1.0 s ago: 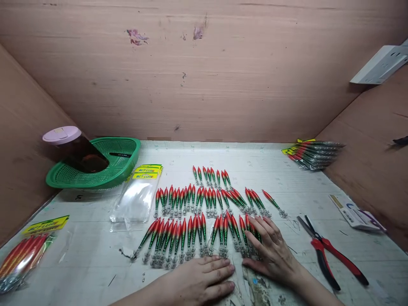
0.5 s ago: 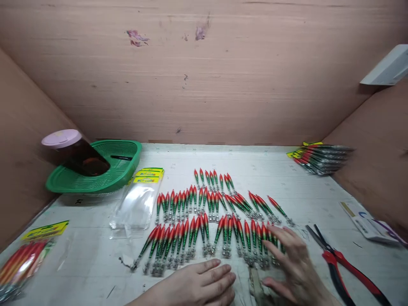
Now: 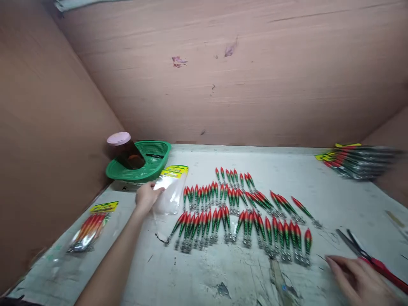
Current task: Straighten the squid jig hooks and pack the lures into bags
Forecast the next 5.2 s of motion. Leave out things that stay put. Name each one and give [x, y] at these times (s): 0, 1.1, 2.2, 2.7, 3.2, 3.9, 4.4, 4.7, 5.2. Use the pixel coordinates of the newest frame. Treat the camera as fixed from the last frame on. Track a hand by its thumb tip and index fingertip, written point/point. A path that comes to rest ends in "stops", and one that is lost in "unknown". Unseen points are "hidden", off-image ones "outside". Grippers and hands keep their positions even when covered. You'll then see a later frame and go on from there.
clear bag with yellow header: [170, 189] [199, 231] [212, 242] [215, 247] [222, 246] [224, 243] [230, 250] [227, 252] [225, 254]
red and green squid jig: [308, 244] [308, 244] [307, 241] [330, 250] [242, 266] [226, 244] [230, 254] [222, 253] [215, 250]
red and green squid jig: [298, 240] [298, 240] [298, 240] [298, 240] [298, 240] [298, 240] [298, 240] [298, 240] [316, 248]
left hand: [160, 187]/[155, 187] [199, 240]/[198, 228] [213, 240]/[206, 232] [214, 238]/[207, 230] [226, 241]/[218, 235] [217, 237]/[224, 230] [224, 247]/[232, 243] [217, 238]/[220, 230] [212, 237]/[219, 225]
right hand: [325, 258]/[323, 260] [317, 266]/[318, 269] [318, 263]/[323, 262] [345, 282]/[350, 276] [271, 294]/[254, 279] [254, 284]/[243, 267] [253, 282]/[248, 282] [299, 283]/[296, 272] [332, 286]/[320, 268]

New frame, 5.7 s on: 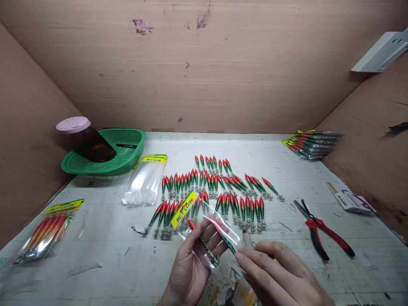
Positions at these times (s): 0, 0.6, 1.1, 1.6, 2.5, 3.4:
clear bag with yellow header: [204, 233] [195, 232] [198, 231] [202, 231] [201, 236] [204, 234]
red and green squid jig: [201, 240] [188, 230] [193, 230] [198, 237] stops
red and green squid jig: [224, 237] [193, 225] [196, 225] [202, 230] [202, 232] [204, 233]
red and green squid jig: [262, 209] [262, 209] [271, 212] [249, 218] [206, 229] [208, 229]
left hand: [201, 223]/[210, 217] [192, 219]/[200, 211] [195, 217]/[201, 209] [203, 221]/[210, 215] [203, 226]/[203, 214] [208, 225]/[206, 213]
right hand: [254, 281]/[234, 261] [265, 236]/[259, 228] [278, 236]/[274, 227] unknown

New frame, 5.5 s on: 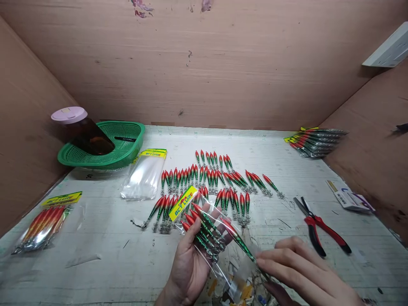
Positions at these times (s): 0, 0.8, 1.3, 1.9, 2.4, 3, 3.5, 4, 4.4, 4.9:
clear bag with yellow header: [204, 229] [204, 230] [209, 231] [214, 230] [276, 241] [281, 241] [282, 238] [276, 238] [275, 242] [282, 241]
red and green squid jig: [196, 238] [197, 240] [202, 244] [206, 241] [263, 239] [264, 236] [265, 235] [261, 234] [259, 237] [263, 238]
red and green squid jig: [200, 232] [200, 234] [206, 237] [211, 236] [268, 239] [268, 237] [270, 236] [266, 235] [264, 238] [268, 240]
red and green squid jig: [205, 229] [205, 230] [211, 233] [216, 233] [272, 240] [274, 238] [275, 237] [272, 237] [270, 240] [274, 242]
red and green squid jig: [209, 223] [211, 226] [215, 228] [222, 230] [278, 242] [280, 239] [282, 238] [278, 239] [276, 241] [283, 243]
red and green squid jig: [238, 240] [222, 228] [223, 226] [227, 226] [286, 243] [291, 240] [293, 239] [288, 241] [286, 243] [293, 245]
left hand: [199, 218]/[205, 206] [200, 219]/[203, 207] [210, 223]/[217, 213] [223, 234]/[230, 229] [277, 243]/[283, 250] [277, 251]/[273, 250] [286, 271]/[270, 254] [270, 263]/[258, 256] [271, 265]/[256, 256] [262, 285]/[270, 283]
right hand: [267, 273]/[254, 265] [251, 250]/[243, 254] [255, 254]/[247, 258] [245, 264]/[243, 267] [292, 279]/[284, 283] [292, 270]/[289, 285] [288, 269]/[289, 287] [259, 278]/[255, 283] outside [306, 304]/[283, 288]

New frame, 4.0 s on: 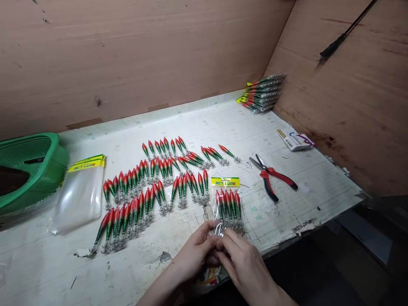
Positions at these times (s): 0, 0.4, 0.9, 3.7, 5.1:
clear bag with yellow header: [228, 208] [228, 212] [229, 212] [264, 121] [264, 121]
clear bag with yellow header: [80, 194] [80, 194] [80, 194] [80, 194] [35, 223]
left hand: [224, 236]/[222, 228] [228, 234]/[221, 228] [219, 259]/[229, 252] [96, 230]/[90, 222] [35, 221]/[17, 220]
right hand: [222, 249]/[219, 255] [294, 255]/[294, 268] [257, 258]/[240, 251] [248, 135]/[250, 133] [214, 200]/[215, 194]

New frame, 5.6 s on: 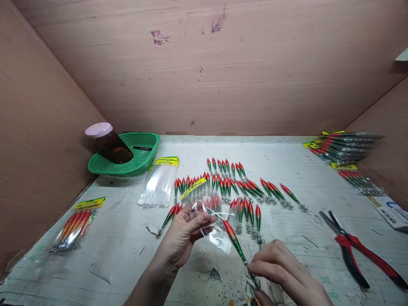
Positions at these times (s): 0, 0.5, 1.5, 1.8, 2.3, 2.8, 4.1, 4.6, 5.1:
clear bag with yellow header: [205, 212] [218, 218] [211, 223] [210, 222] [212, 226] [211, 224] [210, 230] [220, 235] [210, 236]
red and green squid jig: [258, 230] [231, 243] [226, 235] [228, 231] [223, 226] [221, 236] [204, 231] [214, 242] [201, 232]
red and green squid jig: [258, 218] [258, 218] [258, 218] [258, 218] [258, 218] [258, 218] [287, 266] [230, 234] [208, 226]
left hand: [212, 213]/[203, 208] [223, 227]/[217, 215] [210, 212]/[226, 208] [220, 219]/[235, 222] [222, 224]/[240, 225] [228, 226]/[232, 215] [209, 217]/[220, 209] [227, 233]/[245, 232] [213, 225]/[220, 213]

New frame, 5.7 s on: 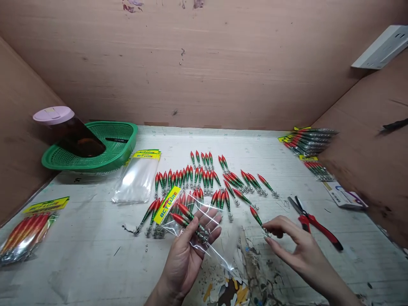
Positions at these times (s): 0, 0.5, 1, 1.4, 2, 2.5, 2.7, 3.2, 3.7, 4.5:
clear bag with yellow header: [193, 227] [197, 225] [204, 230] [201, 227] [202, 230] [202, 231] [196, 230] [204, 234] [204, 232] [199, 233]
red and green squid jig: [186, 224] [193, 226] [197, 232] [192, 234] [195, 232] [196, 234] [192, 235] [197, 234] [197, 234] [194, 238]
red and green squid jig: [192, 218] [200, 220] [204, 225] [198, 226] [199, 226] [200, 226] [196, 226] [203, 228] [204, 227] [199, 228]
red and green squid jig: [257, 218] [239, 251] [211, 222] [205, 222] [205, 221] [206, 221] [203, 221] [209, 225] [211, 224] [206, 221]
red and green squid jig: [242, 196] [242, 196] [242, 196] [245, 195] [273, 248] [226, 224] [227, 230] [218, 224] [220, 226] [213, 217]
left hand: [197, 215]/[205, 208] [206, 219]/[215, 213] [212, 228]/[217, 212] [200, 221]/[207, 209] [203, 217]/[208, 207] [205, 219]/[207, 208] [204, 220]/[203, 208] [208, 222]/[213, 212] [210, 224]/[216, 216] [212, 228]/[211, 209]
right hand: [269, 235]/[267, 232] [267, 288]/[256, 282] [256, 246]/[246, 242] [262, 206]/[252, 200] [304, 264]/[298, 252] [253, 253]/[240, 238] [249, 258]/[240, 241] [247, 254]/[235, 243] [244, 260]/[237, 249] [242, 240]/[235, 233]

